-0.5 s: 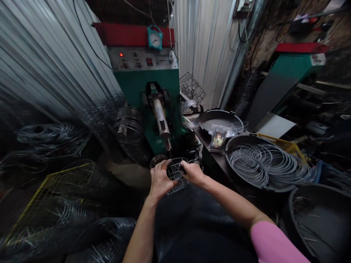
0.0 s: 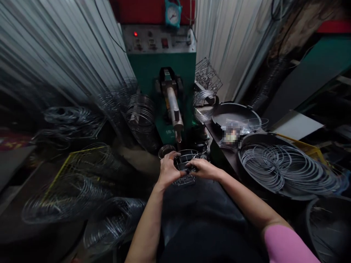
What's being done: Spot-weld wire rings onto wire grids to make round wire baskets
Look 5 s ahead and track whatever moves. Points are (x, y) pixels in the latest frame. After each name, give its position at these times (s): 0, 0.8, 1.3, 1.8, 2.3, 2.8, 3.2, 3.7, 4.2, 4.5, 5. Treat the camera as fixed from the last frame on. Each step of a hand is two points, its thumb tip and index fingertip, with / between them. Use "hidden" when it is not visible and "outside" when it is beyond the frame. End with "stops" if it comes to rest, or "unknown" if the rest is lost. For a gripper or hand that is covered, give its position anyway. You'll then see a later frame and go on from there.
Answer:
round wire basket: (185, 167) (182, 162) (180, 155) (178, 150) (179, 148) (177, 146) (175, 149) (180, 164) (184, 169) (184, 167) (185, 161)
left hand: (183, 171)/(180, 155) (181, 167)/(176, 153) (180, 157)/(174, 146) (178, 152)/(174, 141) (177, 147)/(171, 138) (173, 148)/(162, 136) (169, 154)/(159, 145) (177, 170)/(165, 154) (182, 173)/(177, 157) (180, 171)/(173, 153) (179, 165)/(175, 147)
right hand: (190, 173)/(184, 168) (185, 167)/(181, 165) (183, 155)/(179, 154) (182, 150)/(180, 149) (193, 155)/(193, 155) (201, 161)/(202, 161) (202, 166)/(201, 164) (195, 178)/(192, 170) (188, 173)/(182, 170) (188, 174)/(181, 169) (188, 167)/(182, 165)

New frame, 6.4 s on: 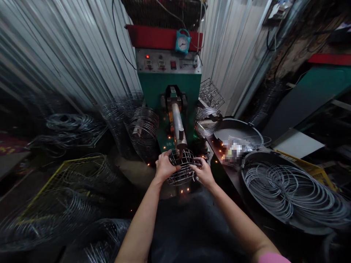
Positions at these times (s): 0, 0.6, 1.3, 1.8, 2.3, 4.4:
round wire basket: (182, 166) (180, 163) (177, 163) (178, 164) (173, 161) outside
left hand: (179, 166)/(171, 150) (178, 160)/(171, 147) (172, 169)/(156, 155) (165, 149)/(163, 151) (164, 151)/(162, 152) outside
right hand: (191, 165)/(192, 159) (210, 185)/(209, 184) (207, 185)/(206, 186) (188, 147)/(186, 147) (176, 146)/(177, 147) (194, 173)/(193, 178)

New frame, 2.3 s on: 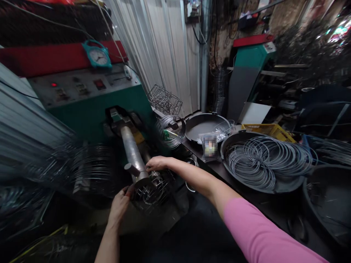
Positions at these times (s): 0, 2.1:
round wire basket: (150, 190) outside
left hand: (134, 185)/(134, 186) outside
right hand: (146, 171)/(149, 172) (171, 202)/(173, 205)

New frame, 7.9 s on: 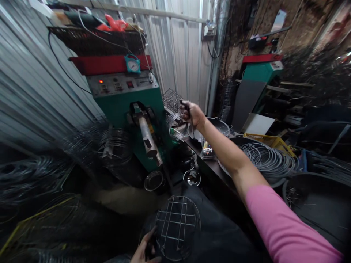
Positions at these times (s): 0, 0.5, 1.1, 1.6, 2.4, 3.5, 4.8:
plain wire ring: (182, 126) (215, 185) (219, 186) (215, 183) (205, 179) (179, 226) (178, 227)
wire ring with crossbar: hidden hidden (154, 252) (154, 250) outside hidden hidden
left hand: (158, 258)/(157, 230) (165, 253)/(163, 234) (171, 250)/(165, 245) (174, 249)/(168, 249) outside/(168, 241) (157, 236)/(155, 225) (160, 245)/(157, 232)
right hand: (182, 102)/(184, 104) (200, 174)/(202, 172) (207, 178)/(211, 179) (207, 170)/(207, 176) (213, 164)/(209, 162) (194, 203)/(191, 201) (195, 208)/(189, 202)

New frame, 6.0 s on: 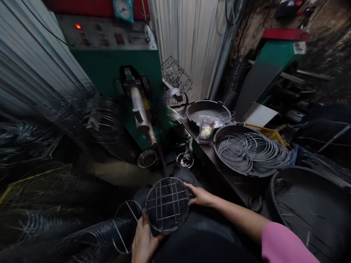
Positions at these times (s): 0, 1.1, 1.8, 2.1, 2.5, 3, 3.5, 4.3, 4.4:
wire ring with crossbar: (128, 226) hidden hidden hidden hidden hidden (131, 189) (164, 197) (164, 198)
left hand: (162, 229)/(146, 210) (151, 211)/(146, 201) (150, 209)/(145, 198) (150, 212)/(147, 200) (151, 215)/(148, 203) (150, 215)/(139, 201) (97, 200)/(102, 211) (143, 199)/(143, 191) (146, 200)/(146, 192)
right hand: (189, 206)/(183, 184) (187, 190)/(185, 189) (185, 186)/(179, 180) (184, 187)/(178, 182) (187, 192)/(180, 182) (187, 206)/(183, 183) (175, 193)/(169, 190) (181, 185)/(176, 181) (182, 187)/(177, 181)

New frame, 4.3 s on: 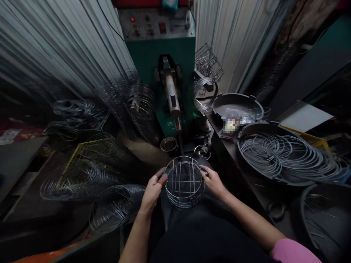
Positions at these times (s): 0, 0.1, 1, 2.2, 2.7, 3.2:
wire ring with crossbar: (184, 177) (184, 178) (200, 163) (188, 172) stops
left hand: (168, 174)/(168, 168) (169, 175)/(169, 169) (183, 193)/(173, 184) (165, 170)/(168, 167) unknown
right hand: (201, 171)/(196, 167) (201, 173)/(196, 167) (213, 154)/(210, 151) (204, 161)/(200, 159) (205, 161)/(201, 160) (204, 164)/(201, 162)

